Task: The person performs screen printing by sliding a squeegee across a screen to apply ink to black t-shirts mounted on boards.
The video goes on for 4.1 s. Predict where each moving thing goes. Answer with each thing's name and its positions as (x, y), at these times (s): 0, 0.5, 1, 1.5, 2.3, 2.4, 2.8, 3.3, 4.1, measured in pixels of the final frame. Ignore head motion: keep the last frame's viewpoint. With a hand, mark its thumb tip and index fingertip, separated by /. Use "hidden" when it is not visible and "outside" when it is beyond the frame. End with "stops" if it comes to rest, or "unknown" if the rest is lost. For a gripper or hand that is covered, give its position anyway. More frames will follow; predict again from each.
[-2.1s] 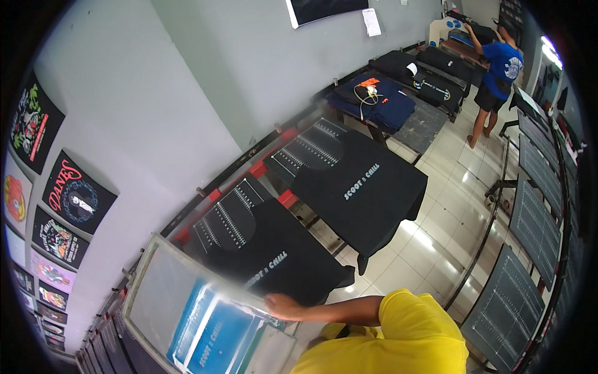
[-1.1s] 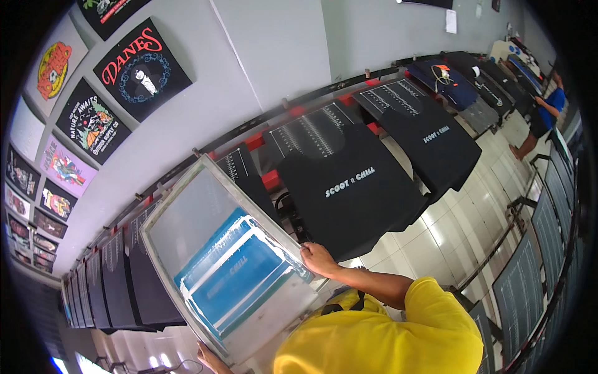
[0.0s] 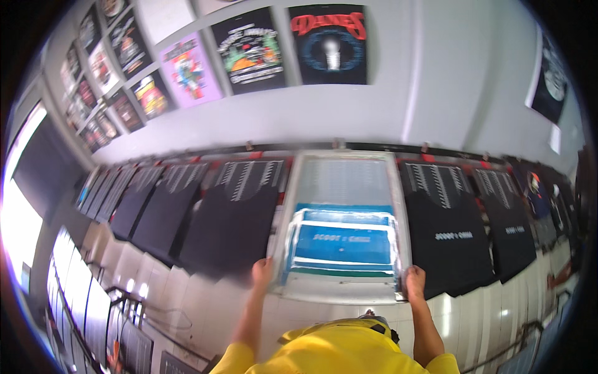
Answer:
aluminum squeegee with green blade: (339, 286) (344, 284) (342, 287) (341, 290) (327, 292) (328, 291) (334, 295) (341, 286) (334, 281)
left hand: (268, 257)/(270, 265) (277, 253)/(276, 261) (273, 257)/(273, 264) (273, 259)/(272, 264) (260, 255)/(258, 266) (258, 256)/(257, 266) (267, 260)/(263, 269) (264, 255)/(268, 254) (325, 302)/(332, 305)
right hand: (409, 268)/(405, 270) (416, 263)/(415, 264) (412, 265)/(409, 270) (410, 266)/(408, 267) (403, 266)/(397, 267) (401, 266)/(396, 267) (405, 271)/(402, 271) (409, 265)/(410, 256) (354, 283)/(352, 267)

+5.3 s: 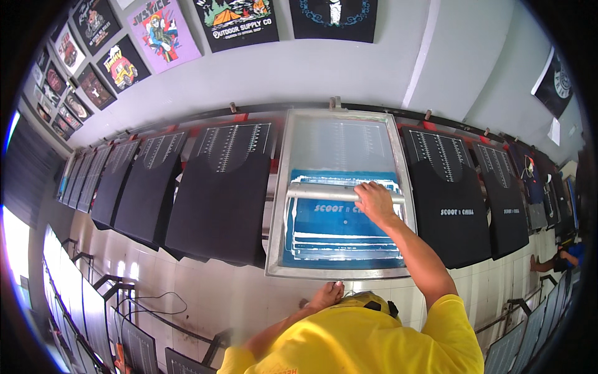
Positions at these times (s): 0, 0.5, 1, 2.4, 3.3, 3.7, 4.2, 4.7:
aluminum squeegee with green blade: (345, 194) (345, 216) (349, 256) (348, 267) (346, 264) stops
left hand: (340, 278)/(337, 295) (339, 281)/(339, 296) (342, 285)/(341, 294) (339, 288)/(344, 293) (267, 247)/(267, 244) (265, 248)/(265, 248) (268, 250)/(265, 244) (295, 272)/(303, 258)
right hand: (356, 204)/(358, 193) (359, 227)/(361, 216) (366, 266)/(367, 254) (352, 287)/(358, 265) (414, 242)/(413, 236) (413, 242)/(412, 237) (410, 243)/(414, 236) (389, 277)/(385, 252)

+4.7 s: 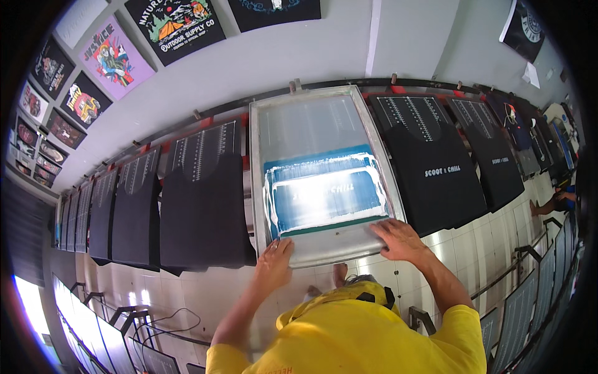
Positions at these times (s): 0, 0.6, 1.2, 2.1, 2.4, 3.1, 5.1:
aluminum squeegee with green blade: (335, 244) (335, 245) (325, 186) (322, 185) (327, 220) (322, 185) (327, 178)
left hand: (287, 263)/(292, 247) (288, 254)/(294, 243) (276, 202)/(283, 191) (274, 195)/(281, 187) (278, 232)/(285, 222) (275, 198)/(281, 190) (336, 267)/(341, 278)
right hand: (383, 250)/(374, 225) (382, 240)/(380, 233) (369, 187)/(368, 181) (366, 183)/(366, 178) (377, 217)/(375, 212) (367, 185)/(366, 179) (343, 186)/(345, 175)

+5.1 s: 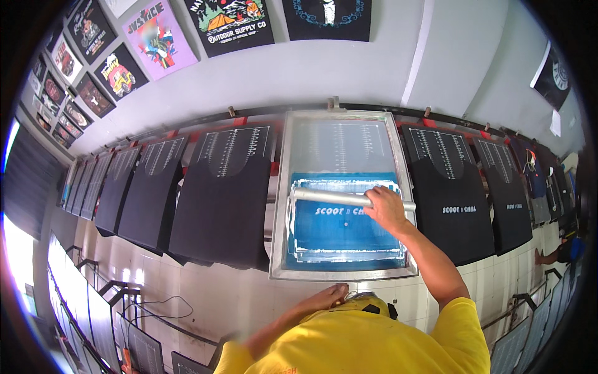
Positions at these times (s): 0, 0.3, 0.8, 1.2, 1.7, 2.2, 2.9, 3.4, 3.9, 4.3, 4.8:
aluminum squeegee with green blade: (351, 199) (353, 191) (349, 188) (349, 217) (349, 265) (348, 267) (348, 268) (349, 268) (348, 265) (349, 266) (348, 214)
left hand: (343, 286)/(346, 298) (343, 282)/(345, 294) (342, 282)/(341, 296) (343, 284)/(345, 290) (347, 285)/(345, 291) (339, 298)/(341, 295) (269, 251)/(268, 254) (270, 251)/(266, 249) (300, 278)/(308, 262) (300, 269)/(306, 260) (299, 221)/(308, 211)
right hand: (365, 209)/(369, 200) (368, 198)/(370, 189) (361, 196)/(363, 187) (362, 226)/(365, 217) (355, 284)/(361, 264) (369, 270)/(378, 254) (417, 242)/(416, 236) (416, 242)/(417, 237) (395, 277)/(388, 254) (397, 271)/(396, 263) (394, 220)/(392, 213)

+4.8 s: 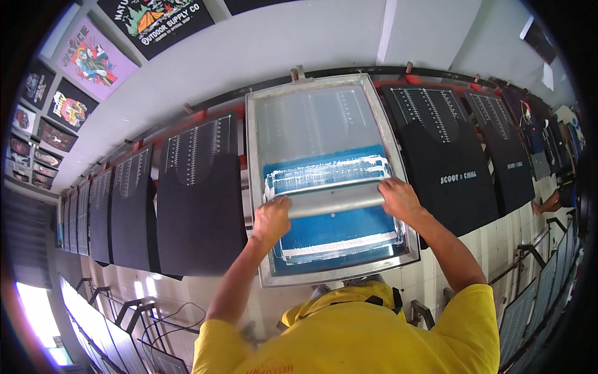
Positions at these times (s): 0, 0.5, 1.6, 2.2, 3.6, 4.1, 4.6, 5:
aluminum squeegee with green blade: (335, 200) (338, 240) (339, 240) (335, 218) (339, 261) (341, 255) (343, 254) (345, 251)
left hand: (282, 217)/(289, 204) (283, 252)/(291, 240) (281, 253)/(289, 240) (281, 234)/(288, 221) (295, 279)/(293, 259) (259, 248)/(259, 244) (261, 241)/(262, 241) (263, 239)/(263, 238)
right hand: (388, 199)/(384, 192) (393, 236)/(389, 227) (395, 236)/(393, 231) (387, 215)/(386, 210) (373, 271)/(386, 247) (415, 218)/(415, 212) (414, 211)/(414, 209) (418, 206)/(415, 212)

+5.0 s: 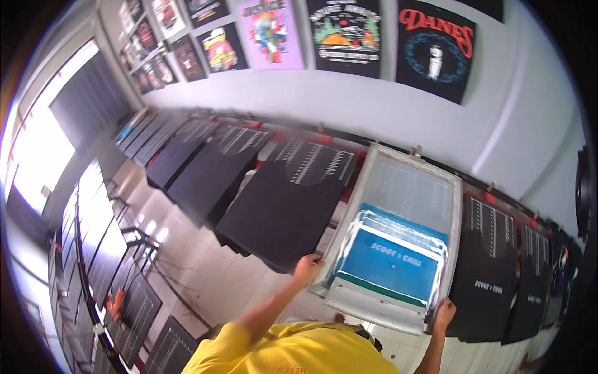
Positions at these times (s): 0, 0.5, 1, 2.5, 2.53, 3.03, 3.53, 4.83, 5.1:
metal screen printing frame with blue stencil: (404, 232) (383, 220) (305, 204) (304, 200) (305, 199) (300, 197) (301, 199) stops
aluminum squeegee with green blade: (377, 306) (353, 304) (273, 273) (272, 262) (270, 262) (263, 259) (265, 260) (263, 254) (263, 253)
left hand: (324, 259)/(321, 259) (292, 248)/(292, 250) (230, 222)/(231, 226) (234, 220)/(235, 220) (234, 220)/(235, 220) (228, 212)/(229, 214) (228, 215)/(229, 215) (240, 270)/(243, 277) (253, 270)/(260, 278)
right hand: (447, 300)/(442, 304) (436, 302)/(433, 303) (358, 281)/(354, 286) (346, 265)/(345, 269) (346, 265)/(345, 269) (339, 261)/(342, 257) (338, 261)/(342, 257) (264, 269)/(271, 255) (272, 271)/(272, 253)

